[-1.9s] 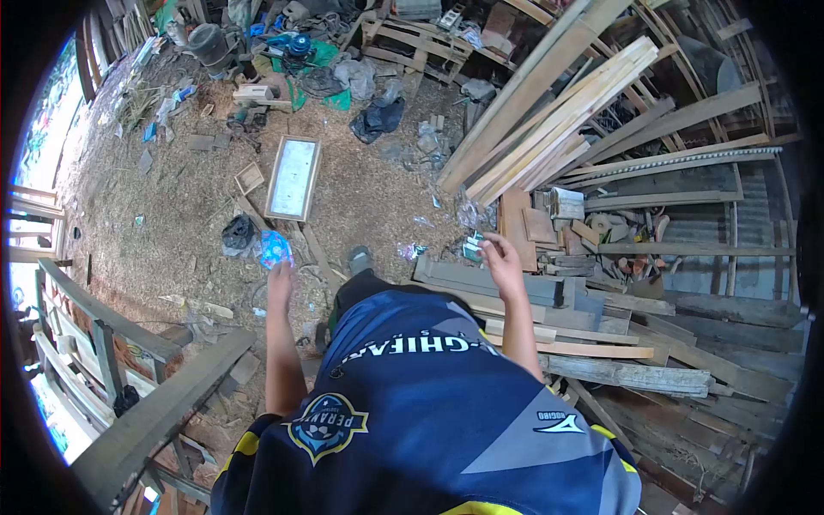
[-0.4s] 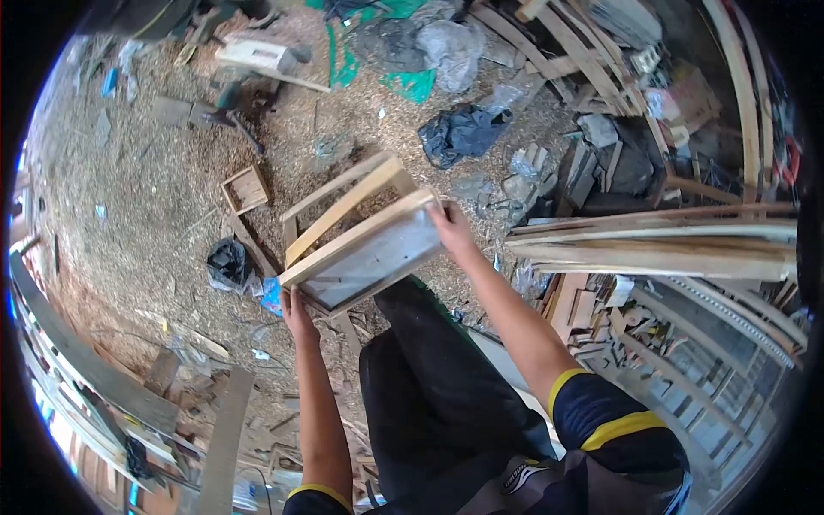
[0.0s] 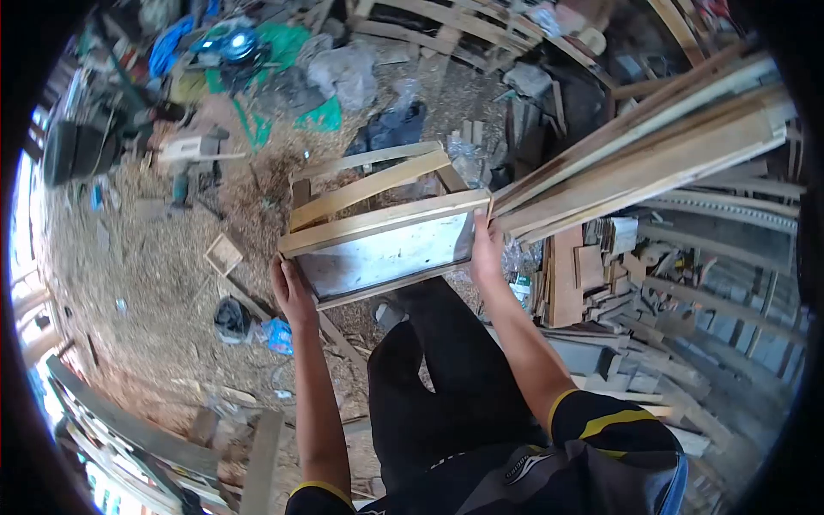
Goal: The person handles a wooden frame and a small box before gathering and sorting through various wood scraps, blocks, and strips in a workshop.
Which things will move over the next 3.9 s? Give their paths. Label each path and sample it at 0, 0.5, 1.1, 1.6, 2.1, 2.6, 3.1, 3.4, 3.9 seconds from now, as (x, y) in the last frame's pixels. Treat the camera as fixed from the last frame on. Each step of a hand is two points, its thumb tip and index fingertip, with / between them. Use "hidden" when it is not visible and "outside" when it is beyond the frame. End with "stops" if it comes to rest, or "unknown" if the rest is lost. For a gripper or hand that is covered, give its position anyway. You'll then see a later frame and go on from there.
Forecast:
wooden frame with white panel: (384, 247) (494, 114) (431, 80) (440, 77) (426, 95) (425, 100) (423, 99) stops
left hand: (285, 264)/(288, 250) (423, 71)/(425, 72) (371, 53)/(372, 60) (397, 38)/(389, 38) (383, 56)/(374, 58) (386, 58)/(376, 61) (381, 61)/(371, 65) (381, 60)/(374, 63) (375, 64)/(367, 70)
right hand: (480, 210)/(478, 211) (556, 121)/(558, 128) (480, 83)/(481, 80) (485, 96)/(496, 92) (468, 119)/(482, 118) (469, 124)/(479, 125) (450, 128)/(472, 126) (446, 127)/(475, 121) (450, 120)/(472, 117)

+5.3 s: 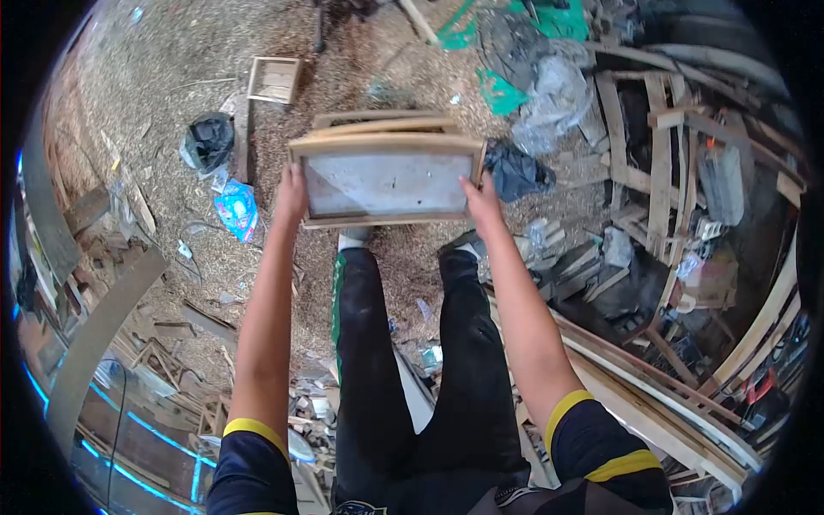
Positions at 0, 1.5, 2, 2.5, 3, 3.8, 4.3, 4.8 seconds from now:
wooden frame with white panel: (386, 180) (158, 28) (172, 31) (165, 20) stops
flat brown wooden board: hidden outside outside outside outside outside outside (194, 46)
small grey wooden block: hidden outside outside outside outside outside (179, 14) (177, 58)
left hand: (296, 164)/(298, 166) outside (163, 11)/outside outside outside outside (161, 8)/(178, 4) (166, 52)/(176, 48)
right hand: (462, 178)/(472, 171) (186, 48)/(200, 58) (191, 56)/(216, 70) outside outside outside (175, 6)/(189, 2) (287, 67)/(296, 69)

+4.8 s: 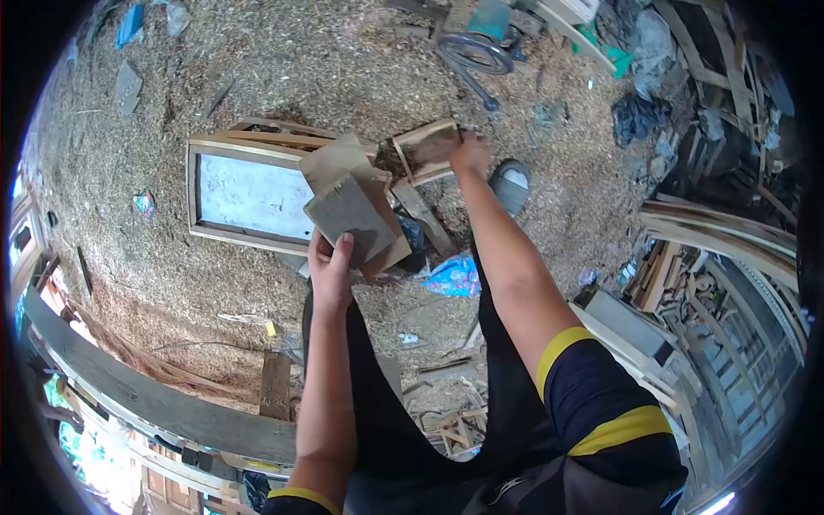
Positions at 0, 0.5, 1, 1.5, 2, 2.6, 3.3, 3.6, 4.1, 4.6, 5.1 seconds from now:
small shallow wooden box: (429, 151) (449, 159) (346, 217) (325, 226) (337, 212) (436, 497) hidden hidden hidden (771, 376) (757, 359)
flat brown wooden board: (358, 193) (332, 191) (310, 174) (283, 182) (292, 165) (495, 496) (707, 506) hidden (782, 375) (759, 385) (746, 369)
long square timber block: (425, 219) (425, 219) (425, 219) (410, 199) (441, 196) (706, 453) hidden (738, 461) (727, 462) (703, 453) (705, 420)
left hand: (349, 234)/(345, 216) (331, 235)/(321, 214) (308, 255)/(314, 229) (296, 267)/(306, 247) (302, 259)/(311, 238) outside unknown
right hand: (459, 139)/(468, 135) (497, 162)/(506, 159) (388, 172)/(384, 178) (411, 224)/(429, 201) (430, 218)/(448, 192) (689, 466)/(710, 436) unknown

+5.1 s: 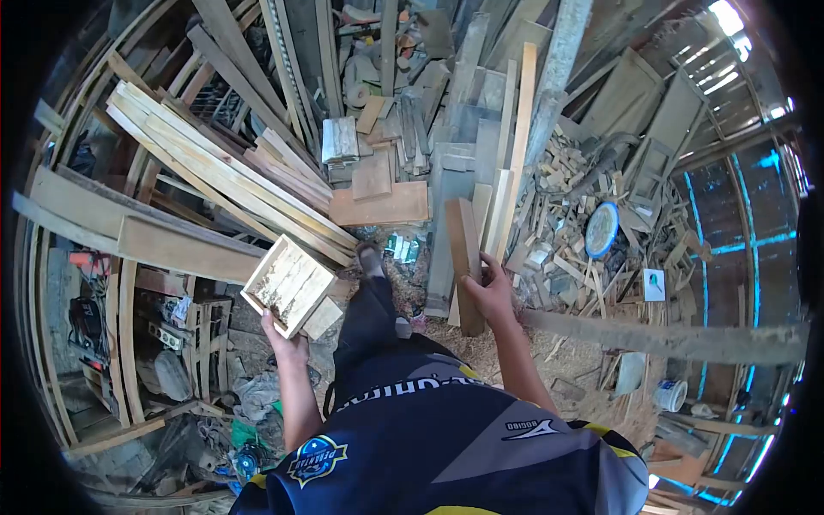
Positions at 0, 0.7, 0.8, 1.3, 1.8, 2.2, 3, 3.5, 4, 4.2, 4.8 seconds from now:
small shallow wooden box: (290, 285) (324, 182) (329, 180) (341, 183) (344, 188) (341, 177) (354, 173) (388, 166) stops
flat brown wooden board: (323, 318) (317, 173) (322, 172) (334, 180) (336, 183) (329, 168) (344, 182) (342, 193) (359, 181) (358, 165) (347, 133)
small grey wooden block: hidden hidden hidden hidden hidden hidden hidden (337, 198) (353, 189) (346, 182) (331, 203)
long square timber block: (465, 264) (382, 176) (377, 171) (362, 150) (376, 137) (400, 114) (388, 119) stops
left hand: (263, 311)/(277, 292) (304, 187)/(312, 193) (310, 183)/(317, 188) (325, 187)/(330, 193) (326, 190)/(330, 200) (324, 176)/(324, 182) (330, 186)/(339, 193) (330, 185)/(334, 192) (346, 178)/(352, 182) (339, 171)/(344, 174) (322, 194)/(325, 197)
right hand: (465, 279)/(480, 254) (384, 183)/(390, 177) (379, 177)/(384, 172) (360, 169)/(371, 153) (379, 156)/(387, 147) (395, 124)/(407, 116) (370, 156)/(368, 159) (398, 169)/(399, 173) (370, 177)/(368, 176) (369, 161)/(369, 158) (353, 157)/(356, 159)

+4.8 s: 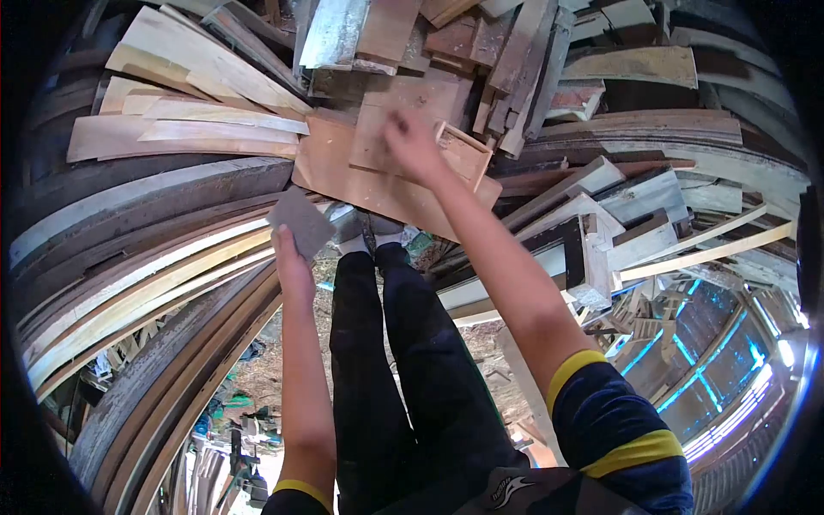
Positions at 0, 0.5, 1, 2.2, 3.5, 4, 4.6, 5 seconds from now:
small shallow wooden box: (463, 156) (463, 156) (445, 157) (430, 109) hidden hidden hidden hidden
small grey wooden block: (300, 223) (331, 83) (332, 26) (332, 26) hidden hidden hidden hidden
left hand: (280, 226)/(287, 215) (255, 191)/(270, 174) (301, 227)/(308, 223) (330, 263)/(332, 255) outside outside (373, 506)/(372, 500) (373, 495)/(372, 490)
right hand: (385, 123)/(388, 117) (333, 88)/(332, 99) (449, 150)/(463, 142) (447, 224)/(447, 219) outside outside outside (318, 488)/(316, 485)

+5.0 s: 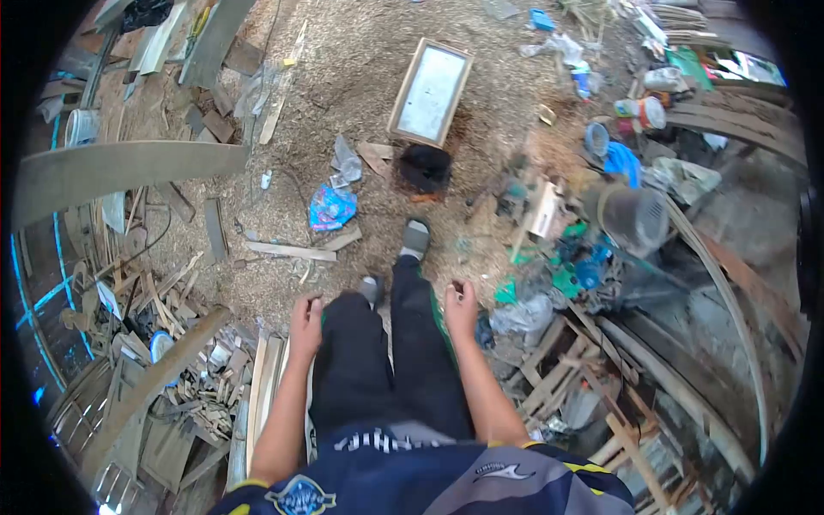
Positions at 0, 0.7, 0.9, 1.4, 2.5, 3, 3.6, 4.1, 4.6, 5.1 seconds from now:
pair of short thin wood scraps: (376, 157) (370, 153) (364, 158) (365, 156) (246, 212) (291, 221) (330, 331) (334, 325) (331, 383) (359, 496)
long pointed wood strip: (274, 113) (274, 113) (274, 113) (274, 113) (268, 113) (300, 174) (297, 265) (286, 272) (286, 333) (282, 495)
long narrow wood strip: (291, 251) (291, 251) (291, 251) (291, 251) (291, 251) (291, 251) (297, 252) (276, 243) (281, 303) (249, 420)
left hand: (316, 302)/(319, 295) (315, 198)/(325, 201) (320, 199)/(331, 200) (319, 185)/(326, 186) (252, 207)/(253, 214) (297, 219)/(294, 218) (335, 326)/(335, 325) (337, 322)/(337, 322) (340, 385)/(338, 380) (365, 498)/(358, 495)
right hand: (453, 285)/(457, 279) (370, 159)/(378, 141) (373, 166)/(375, 158) (360, 156)/(363, 152) (271, 132)/(279, 126) (329, 196)/(329, 190) (319, 263)/(319, 259) (316, 270)/(313, 260) (321, 325)/(316, 312) (318, 467)/(305, 453)

